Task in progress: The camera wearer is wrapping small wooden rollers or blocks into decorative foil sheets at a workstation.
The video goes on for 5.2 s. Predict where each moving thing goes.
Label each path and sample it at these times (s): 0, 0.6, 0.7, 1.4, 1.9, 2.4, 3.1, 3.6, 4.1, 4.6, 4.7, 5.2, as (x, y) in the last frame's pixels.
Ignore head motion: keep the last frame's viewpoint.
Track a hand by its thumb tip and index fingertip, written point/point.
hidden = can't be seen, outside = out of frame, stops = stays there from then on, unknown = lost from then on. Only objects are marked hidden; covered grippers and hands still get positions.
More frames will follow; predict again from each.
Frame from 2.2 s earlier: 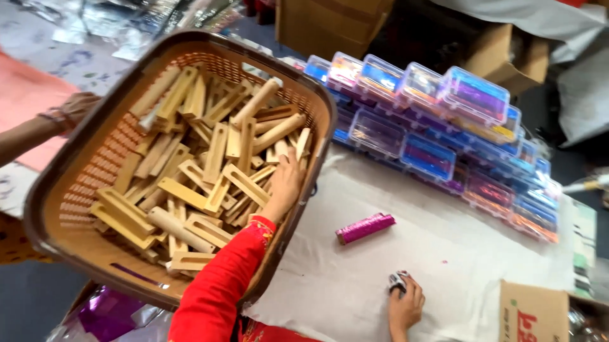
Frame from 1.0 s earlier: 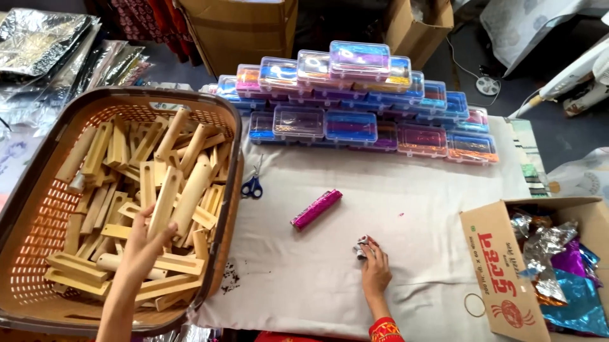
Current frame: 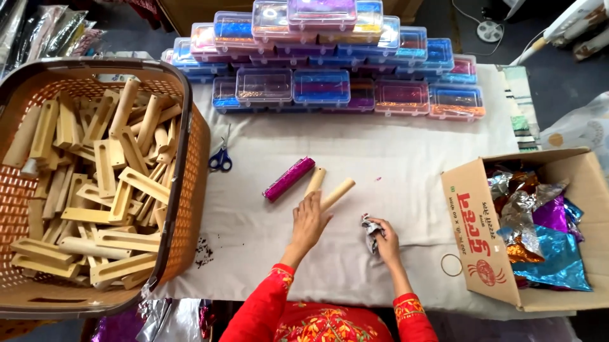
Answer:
slotted wooden block with rounded back: (334, 198) (331, 190) (331, 192) (338, 203) (341, 207) (345, 212) stops
crumpled grey-white sandpaper scrap: (372, 232) (370, 230) (370, 230) (324, 216) (328, 219) (330, 224) (327, 229) (325, 228) (324, 223) (322, 223) (318, 224) (323, 223)
left hand: (331, 214)/(318, 190) (325, 216)/(315, 197) (323, 216)/(316, 203) (320, 222)/(321, 216) (323, 225)/(324, 218) (325, 227)/(328, 219) (322, 231)/(322, 221) (320, 232)/(322, 221) (320, 229)/(323, 218) (320, 229)/(322, 217) (317, 228)/(321, 217) (319, 222)/(323, 218)
right hand: (374, 231)/(369, 219) (372, 228)/(368, 218) (371, 230)/(368, 219) (339, 227)/(329, 208) (339, 229)/(328, 213) (340, 231)/(329, 219) (336, 238)/(325, 219) (333, 238)/(325, 220) (331, 240)/(323, 217) (335, 227)/(326, 214) (328, 232)/(317, 218) (326, 236)/(327, 221)

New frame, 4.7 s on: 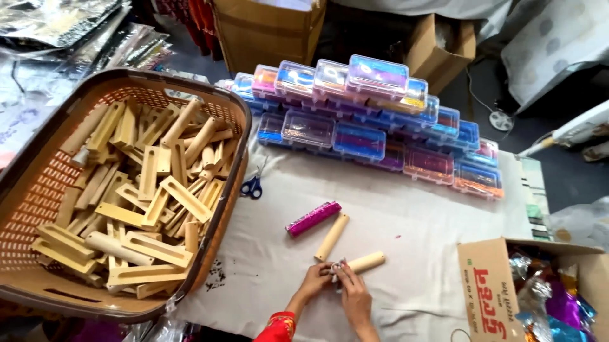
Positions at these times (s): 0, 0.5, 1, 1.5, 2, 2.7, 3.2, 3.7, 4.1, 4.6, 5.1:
crumpled grey-white sandpaper scrap: (338, 272) (342, 272) (358, 263) (363, 258) (377, 255) (344, 271) (357, 261) (370, 259) (350, 266) (339, 265) (352, 263)
right hand: (346, 282)/(338, 265) (343, 286)/(346, 271) (363, 277)/(357, 257) (368, 270)/(362, 253) (380, 266)/(374, 249) (354, 279)/(350, 261) (361, 273)/(358, 258) (377, 264)/(370, 250) (362, 281)/(350, 261) (349, 286)/(339, 263) (359, 275)/(349, 257)

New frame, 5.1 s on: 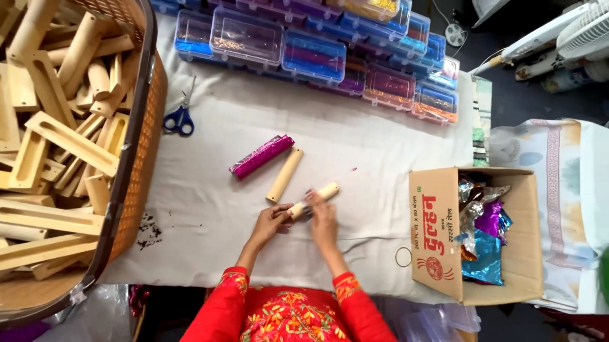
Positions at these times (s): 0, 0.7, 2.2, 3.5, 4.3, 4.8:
slotted wooden block with rounded back: (313, 200) (318, 197) (316, 210) (318, 205) (329, 205) (319, 205)
crumpled grey-white sandpaper scrap: (308, 203) (351, 217) (334, 205) (299, 215) (319, 212) (316, 210)
left hand: (290, 210)/(293, 205) (292, 213)/(300, 204) (294, 216)/(298, 209) (291, 215)/(294, 208) (302, 212)/(304, 208) (293, 213)/(295, 208)
right hand: (316, 215)/(305, 198) (344, 225)/(353, 211) (338, 215)/(335, 205) (311, 230)/(300, 215) (322, 220)/(321, 210) (319, 214)/(319, 206)

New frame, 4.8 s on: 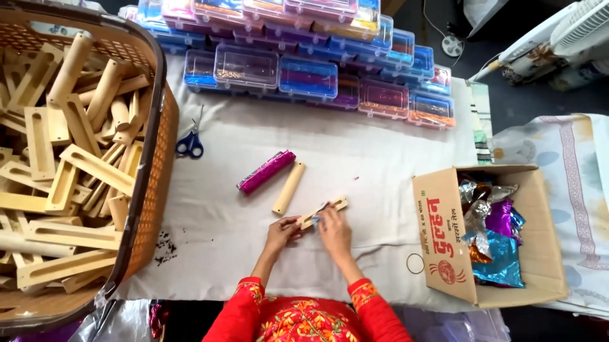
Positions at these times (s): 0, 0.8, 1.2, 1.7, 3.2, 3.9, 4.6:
crumpled grey-white sandpaper scrap: (319, 217) (329, 213) (315, 220) (308, 219) (317, 216) (335, 207) (304, 224)
right hand: (322, 221)/(321, 212) (336, 221)/(328, 202) (326, 233)/(311, 211) (320, 234)/(306, 212) (328, 228)/(316, 208) (340, 214)/(336, 196) (314, 233)/(304, 211)

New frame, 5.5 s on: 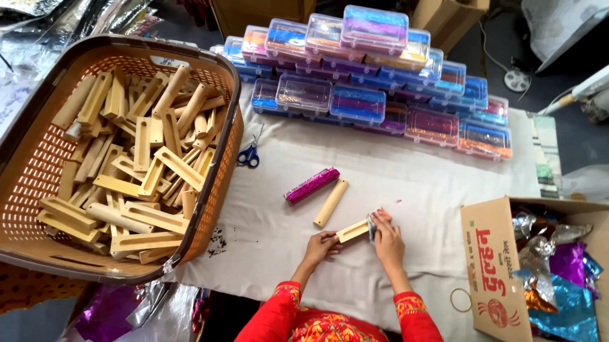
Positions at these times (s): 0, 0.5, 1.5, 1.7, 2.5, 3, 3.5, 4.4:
crumpled grey-white sandpaper scrap: (374, 226) (380, 225) (374, 229) (350, 241) (379, 227) (368, 227) (401, 219) (390, 229)
left hand: (336, 236)/(339, 233) (340, 237)/(343, 233) (342, 239)/(344, 234) (342, 237)/(345, 233) (345, 238)/(346, 236) (344, 236)/(345, 233) (343, 236)/(344, 232) (349, 236)/(346, 224)
right hand: (376, 230)/(370, 214) (383, 230)/(380, 216) (377, 233)/(377, 224) (356, 247)/(357, 236) (384, 231)/(383, 217) (372, 246)/(367, 223) (406, 225)/(406, 209) (390, 237)/(394, 222)

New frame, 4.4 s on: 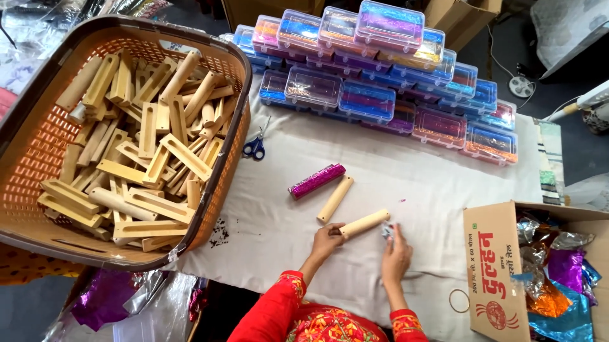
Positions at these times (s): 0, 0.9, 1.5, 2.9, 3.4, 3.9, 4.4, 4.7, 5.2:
crumpled grey-white sandpaper scrap: (388, 232) (358, 225) (367, 221) (393, 248) (358, 234) (358, 236) (359, 229) (377, 225) (372, 226)
right hand: (388, 240)/(393, 225) (366, 242)/(357, 221) (372, 233)/(366, 214) (390, 253)/(396, 242) (363, 233)/(367, 226) (361, 231)/(363, 230) (365, 231)/(366, 226) (385, 226)/(381, 221) (374, 228)/(374, 223)

